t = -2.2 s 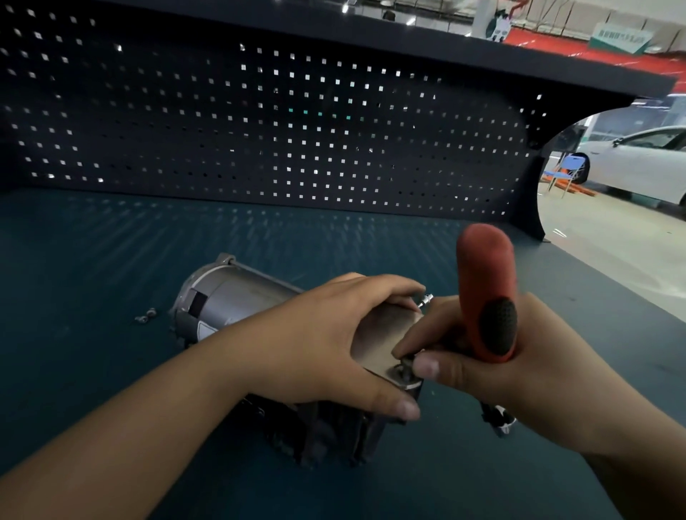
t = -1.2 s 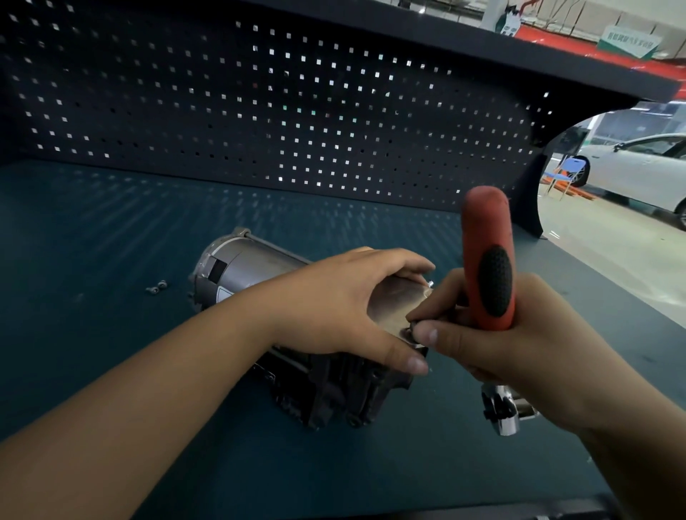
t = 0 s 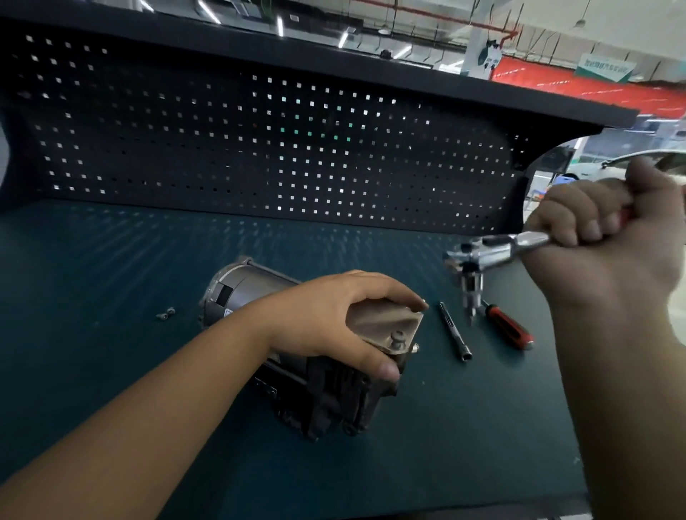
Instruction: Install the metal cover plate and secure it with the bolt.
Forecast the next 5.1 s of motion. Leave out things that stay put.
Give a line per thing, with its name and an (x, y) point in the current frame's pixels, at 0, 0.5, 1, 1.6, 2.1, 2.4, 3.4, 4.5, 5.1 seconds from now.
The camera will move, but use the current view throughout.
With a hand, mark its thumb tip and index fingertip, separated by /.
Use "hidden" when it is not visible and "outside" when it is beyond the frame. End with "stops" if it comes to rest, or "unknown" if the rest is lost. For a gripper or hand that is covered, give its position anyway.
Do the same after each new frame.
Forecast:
ratchet wrench with red and black handle: (584, 223) (481, 263) (478, 263) (464, 254) (463, 258) (518, 284) (599, 359) (611, 332) (594, 313)
small steel bolt: (398, 340) (398, 340) (398, 340) (398, 340) (397, 336) (401, 338) (430, 350) (446, 368) (432, 371)
left hand: (406, 373)/(437, 308) (376, 243)/(413, 277) (400, 260)/(423, 284) (429, 289)/(440, 294) (436, 311)/(439, 316) (427, 304)/(438, 318) (452, 307)/(441, 289) (454, 311)/(437, 290) (436, 304)/(439, 300)
right hand: (621, 159)/(629, 211) (501, 228)/(513, 267) (498, 228)/(507, 266) (476, 218)/(487, 249) (472, 219)/(480, 225) (552, 240)/(548, 252) outside/(610, 354) outside outside/(667, 307)

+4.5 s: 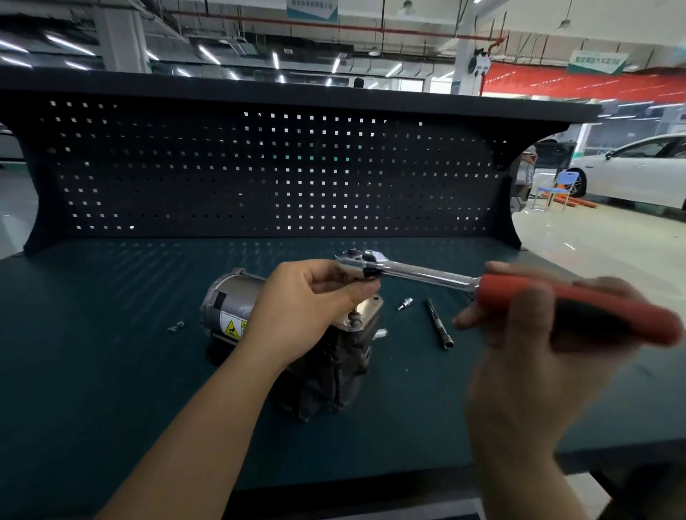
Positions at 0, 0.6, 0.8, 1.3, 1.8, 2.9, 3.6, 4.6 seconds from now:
ratchet wrench with red and black handle: (488, 288) (488, 278) (410, 250) (348, 376) (451, 257) (412, 259) (467, 277) (419, 337)
small steel bolt: (355, 319) (353, 327) (355, 321) (355, 321) (355, 322) (355, 318) (345, 341) (346, 353)
left hand: (382, 287)/(379, 276) (376, 286)/(379, 283) (372, 283)/(378, 285) (388, 293)/(379, 297) (376, 286)/(385, 288) (377, 281)/(380, 290) (365, 278)/(372, 292) (365, 286)/(374, 292)
right hand: (540, 263)/(561, 273) (574, 282)/(548, 269) (446, 239)/(409, 240) (297, 379)/(319, 369) (496, 239)/(462, 238) (441, 249)/(440, 252) (524, 263)/(532, 255) (380, 371)/(419, 324)

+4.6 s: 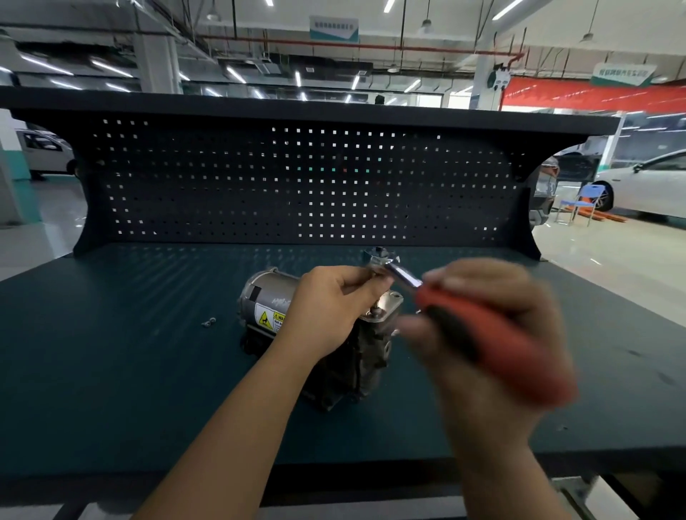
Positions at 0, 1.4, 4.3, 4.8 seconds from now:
ratchet wrench with red and black handle: (434, 300) (469, 254) (492, 273) (494, 275)
left hand: (386, 279)/(394, 284) (391, 280)/(397, 287) (395, 277)/(396, 280) (402, 276)/(396, 284)
right hand: (403, 324)/(434, 292) (517, 241)/(486, 238) (520, 259)/(503, 245) (512, 260)/(498, 259)

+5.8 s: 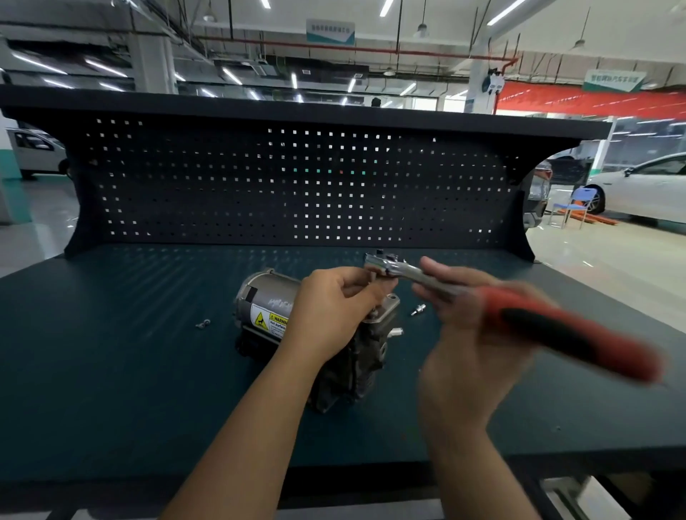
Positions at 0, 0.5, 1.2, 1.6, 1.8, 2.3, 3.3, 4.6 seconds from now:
ratchet wrench with red and black handle: (477, 300) (487, 268) (395, 339) (463, 253) (427, 254) (418, 322) (411, 299) (434, 271)
left hand: (394, 282)/(393, 282) (387, 276)/(393, 287) (361, 293)/(363, 312) (384, 273)/(383, 293) (386, 273)/(381, 296) (379, 290)/(387, 292) (380, 287)/(388, 299) (390, 274)/(396, 285)
right hand: (477, 277)/(487, 275) (508, 251)/(463, 248) (356, 285)/(351, 271) (413, 249)/(405, 245) (394, 247)/(373, 249) (366, 282)/(363, 272) (371, 277)/(379, 270) (406, 258)/(385, 260)

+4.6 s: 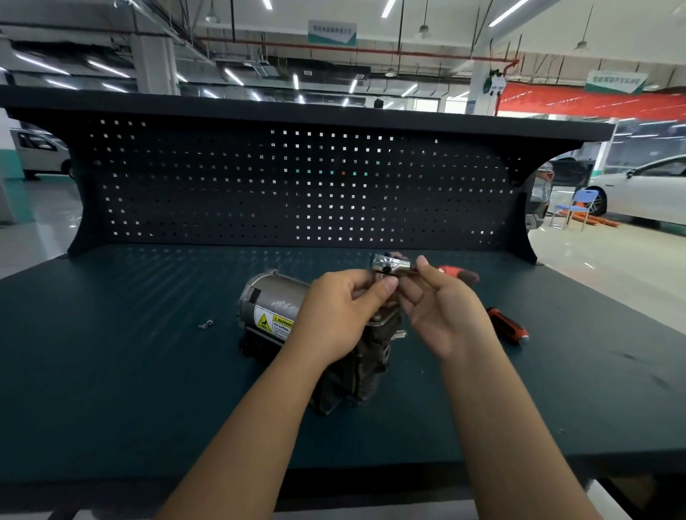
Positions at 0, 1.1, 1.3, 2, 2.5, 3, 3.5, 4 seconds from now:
ratchet wrench with red and black handle: (437, 272) (456, 292) (449, 287) (446, 290) (489, 272) (449, 264) (474, 262) (494, 281)
right hand: (409, 259)/(389, 261) (403, 260)/(403, 251) (390, 261)/(399, 260) (382, 267)/(384, 265) (418, 253)/(436, 246) (414, 251)/(403, 251) (425, 248)/(420, 251) (434, 258)/(442, 262)

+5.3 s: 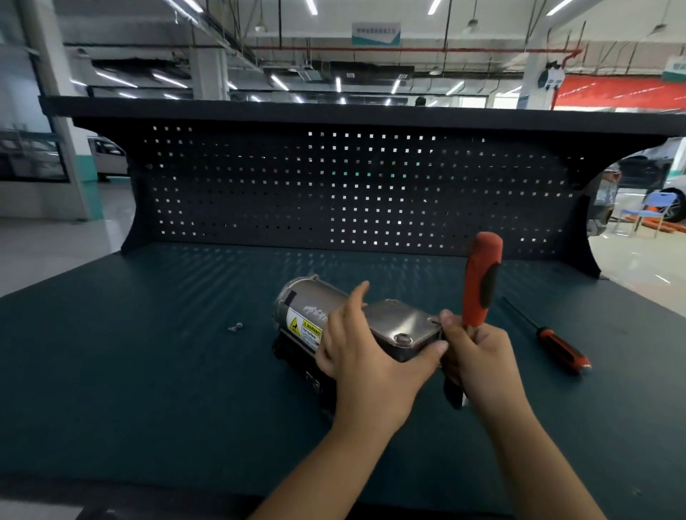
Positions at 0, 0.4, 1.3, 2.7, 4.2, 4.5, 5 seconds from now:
ratchet wrench with red and black handle: (472, 319) (439, 337) (377, 320) (374, 326) (431, 285) (432, 284) (421, 274)
gray compressor with metal cover plate: (356, 345) (341, 338) (313, 325) (320, 330) (324, 325) stops
small steel bolt: (403, 339) (329, 321) (296, 307) hidden hidden hidden hidden
left hand: (456, 343)/(377, 275) (366, 339)/(337, 280) (317, 323)/(310, 276) (338, 291)/(334, 279) (350, 315)/(354, 309) (346, 319)/(334, 307) (358, 327)/(352, 310)
right hand: (445, 313)/(442, 351) (400, 333)/(385, 327) (338, 339)/(340, 298) (339, 334)/(334, 305) (423, 259)/(424, 286) (426, 256)/(420, 278) (438, 245)/(412, 265)

